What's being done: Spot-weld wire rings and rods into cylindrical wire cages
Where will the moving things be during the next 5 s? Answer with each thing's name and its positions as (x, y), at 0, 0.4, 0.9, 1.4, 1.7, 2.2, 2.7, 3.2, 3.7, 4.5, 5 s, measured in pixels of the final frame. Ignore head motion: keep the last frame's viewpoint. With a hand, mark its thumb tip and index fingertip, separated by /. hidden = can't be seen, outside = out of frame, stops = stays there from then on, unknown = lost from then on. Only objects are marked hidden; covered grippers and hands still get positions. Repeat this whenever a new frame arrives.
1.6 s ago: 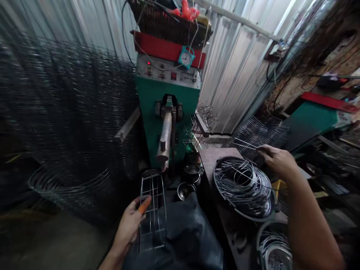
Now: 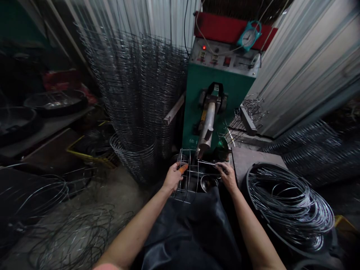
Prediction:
oval wire basket frame: (185, 175) (186, 175) (188, 172) (188, 171) (188, 169) (188, 167) (178, 176) (183, 229) (184, 197) (185, 194) (188, 182)
curved wire handle rods: (209, 164) (210, 161) (214, 165) (207, 162) (206, 160) (207, 156) (206, 176) (231, 194) (221, 188) (208, 190) (205, 173)
left hand: (189, 165)/(186, 165) (190, 162)/(187, 163) (190, 162)/(187, 162) (190, 161)/(187, 161) (189, 159)/(186, 159) (190, 154)/(186, 155) (177, 170)/(175, 168) (168, 195)/(179, 200) (188, 211)/(173, 188) (190, 188)/(182, 173) (190, 171)/(184, 162)
right hand: (217, 165)/(214, 166) (217, 163)/(214, 164) (226, 176)/(224, 170) (210, 166)/(209, 167) (210, 164)/(208, 164) (210, 160)/(209, 160) (226, 176)/(223, 168) (206, 249)/(200, 242) (205, 204)/(200, 203) (217, 187)/(218, 181) (211, 166)/(210, 167)

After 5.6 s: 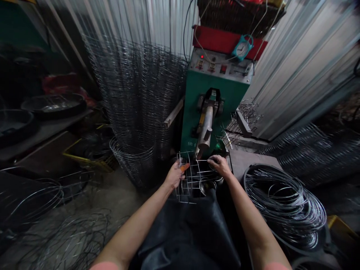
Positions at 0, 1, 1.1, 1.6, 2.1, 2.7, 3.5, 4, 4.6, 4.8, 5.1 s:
oval wire basket frame: (188, 177) (187, 173) (186, 172) (188, 169) (187, 169) (173, 190) (175, 196) (187, 178) (186, 173) (186, 173) (180, 175)
curved wire handle rods: (204, 166) (205, 164) (204, 163) (205, 160) (204, 160) (207, 172) (202, 175) (206, 160) (203, 157) (204, 157) (200, 163)
left hand: (191, 164)/(185, 159) (188, 161)/(182, 156) (188, 160)/(181, 155) (189, 158)/(182, 153) (189, 156)/(183, 152) (161, 179)/(166, 171) (173, 179)/(169, 174) (187, 167)/(179, 163) (188, 159)/(179, 158) (189, 158)/(180, 157) (176, 169)/(174, 163)
right hand: (208, 159)/(208, 162) (209, 164)/(213, 166) (209, 163)/(212, 165) (209, 159)/(212, 162) (209, 158)/(212, 161) (236, 182)/(233, 174) (217, 174)/(218, 164) (210, 156)/(211, 157) (204, 148)/(204, 152) (206, 148)/(204, 152) (209, 163)/(210, 158)

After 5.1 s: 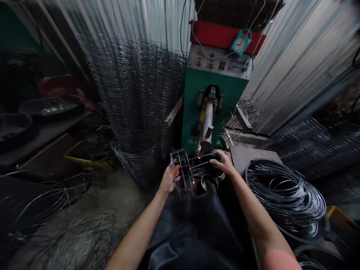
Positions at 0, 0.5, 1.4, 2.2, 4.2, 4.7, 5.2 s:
oval wire basket frame: (183, 173) (183, 201) (191, 251) (198, 232) (191, 234) (191, 240) (166, 217)
curved wire handle rods: (202, 160) (216, 167) (197, 164) (198, 158) (194, 160) (192, 161) (199, 187)
left hand: (179, 167)/(176, 161) (154, 182)/(156, 171) (191, 168)/(191, 161) (188, 160)/(194, 156) (163, 232)/(175, 227) (160, 238)/(163, 235) (171, 236)/(163, 227)
right hand: (211, 159)/(211, 155) (231, 178)/(226, 175) (210, 169)/(206, 168) (207, 161)/(203, 159) unknown

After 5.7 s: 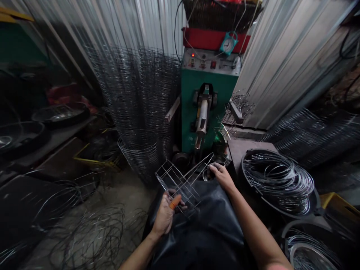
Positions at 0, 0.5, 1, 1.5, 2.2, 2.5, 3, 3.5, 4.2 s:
oval wire basket frame: (177, 189) (179, 182) (179, 177) (180, 172) (178, 170) (179, 171) (185, 178) (185, 176) (180, 167)
curved wire handle rods: (201, 165) (201, 160) (198, 156) (196, 152) (194, 150) (194, 151) (198, 151) (200, 150) (197, 150)
small wire hook: (209, 166) (205, 161) (203, 156) (200, 150) hidden hidden hidden hidden hidden
left hand: (179, 196)/(174, 192) (178, 187)/(177, 185) (178, 182)/(176, 181) (179, 172)/(178, 174) (182, 174)/(178, 173) (180, 171)/(178, 172) (194, 158)/(185, 154) (196, 157)/(190, 156) (196, 150)/(188, 150)
right hand: (209, 165)/(209, 171) (205, 160)/(204, 166) (203, 156)/(202, 161) (201, 150)/(202, 154) (201, 174)/(199, 178) (199, 171)/(198, 176) (195, 179)/(196, 184) (195, 178)/(196, 182) (194, 170)/(194, 175)

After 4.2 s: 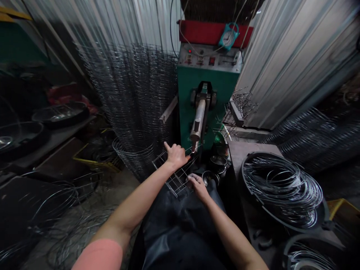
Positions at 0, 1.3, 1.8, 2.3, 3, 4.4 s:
oval wire basket frame: (173, 173) (167, 203) (172, 198) (176, 193) (173, 192) (175, 178)
curved wire handle rods: (192, 154) (197, 169) (199, 171) (201, 172) (194, 166) (191, 155)
small wire hook: hidden hidden hidden hidden (200, 167) (196, 153)
left hand: (191, 154)/(183, 154) (160, 231)/(165, 243) unknown
right hand: (188, 177)/(188, 182) (213, 212)/(209, 202) outside outside (200, 167)/(199, 173) (197, 154)/(198, 159)

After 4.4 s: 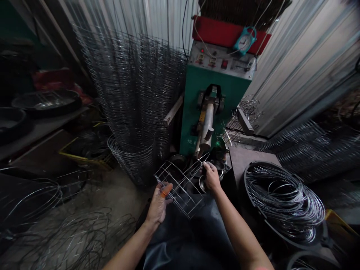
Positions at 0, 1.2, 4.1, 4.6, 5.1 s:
left hand: (169, 186)/(167, 185) (170, 185)/(166, 185) (81, 241)/(80, 216) (149, 158)/(145, 148) (87, 138)/(87, 140)
right hand: (203, 162)/(203, 167) (200, 191)/(196, 192) unknown

